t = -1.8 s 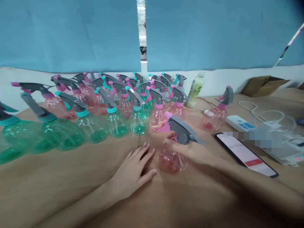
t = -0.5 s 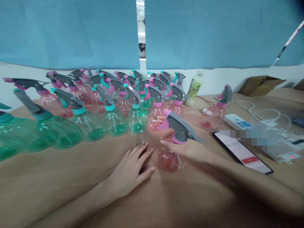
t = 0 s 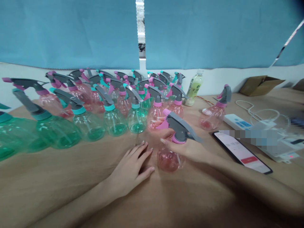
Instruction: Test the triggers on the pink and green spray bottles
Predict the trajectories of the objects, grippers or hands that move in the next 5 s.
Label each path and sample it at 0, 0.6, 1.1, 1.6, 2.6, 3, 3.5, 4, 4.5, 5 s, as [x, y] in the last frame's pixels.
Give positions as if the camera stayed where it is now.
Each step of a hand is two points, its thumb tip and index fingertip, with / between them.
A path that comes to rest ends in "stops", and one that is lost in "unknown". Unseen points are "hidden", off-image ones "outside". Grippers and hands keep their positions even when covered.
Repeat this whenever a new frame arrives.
pink spray bottle: [173, 149] [173, 149] [173, 150] [174, 149] [174, 149] [173, 148] [175, 144] stops
right hand: [163, 139]/[160, 126] [164, 139]/[161, 130] [165, 140]/[164, 132] [169, 141]/[167, 138] [164, 140]/[158, 137] [165, 140]/[160, 135] [170, 136]/[168, 134] stops

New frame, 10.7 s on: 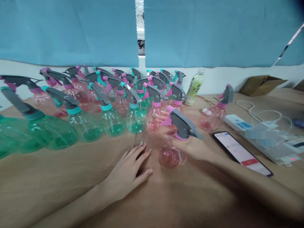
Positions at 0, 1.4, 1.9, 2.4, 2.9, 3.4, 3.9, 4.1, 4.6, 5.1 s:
pink spray bottle: [175, 146] [176, 146] [175, 145] [174, 145] [174, 146] [175, 144] [202, 121] [199, 114] [192, 107] [195, 104]
left hand: [151, 171]/[151, 152] [151, 171]/[151, 152] [152, 171]/[151, 152] [151, 171]/[151, 152] [151, 170]/[150, 151] [151, 169]/[150, 151] [160, 165]/[159, 151] [166, 163]/[167, 150] [174, 155]/[174, 143] [179, 150]/[181, 140]
right hand: [168, 135]/[169, 135] [171, 137]/[170, 135] [170, 136]/[169, 135] [166, 135]/[168, 135] [165, 138]/[171, 139] [171, 151]/[176, 132] [196, 124]/[204, 115] [194, 114]/[203, 108] [189, 107]/[199, 104] [214, 118]/[214, 120]

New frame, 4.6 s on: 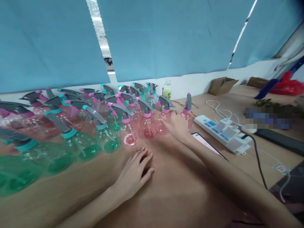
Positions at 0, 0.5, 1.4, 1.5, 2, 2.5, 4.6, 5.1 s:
pink spray bottle: [186, 115] [186, 115] [183, 116] [185, 116] [190, 117] [150, 156] [138, 168] [137, 168]
left hand: [151, 170]/[152, 156] [156, 164]/[158, 152] [168, 164]/[169, 153] [168, 164]/[170, 152] [170, 157]/[171, 149] [158, 175]/[149, 142] [128, 197]/[126, 170] [127, 196]/[126, 170]
right hand: [161, 119]/[170, 114] [180, 128]/[182, 128] [179, 117]/[187, 111] [182, 116]/[187, 112] [192, 114]/[193, 110] [156, 173]/[147, 152] [131, 159]/[123, 154] [124, 162]/[119, 147]

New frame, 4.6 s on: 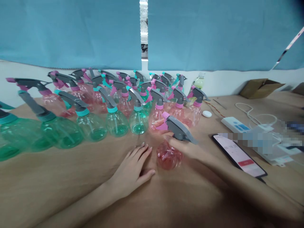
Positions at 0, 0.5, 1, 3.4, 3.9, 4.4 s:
right hand: [166, 138]/[160, 132] [161, 139]/[157, 125] [161, 143]/[159, 133] unknown

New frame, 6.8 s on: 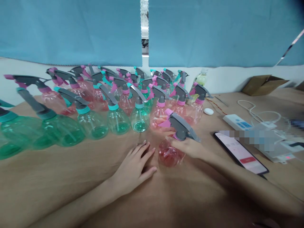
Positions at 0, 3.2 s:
right hand: [167, 137]/[160, 128] [170, 136]/[167, 137]

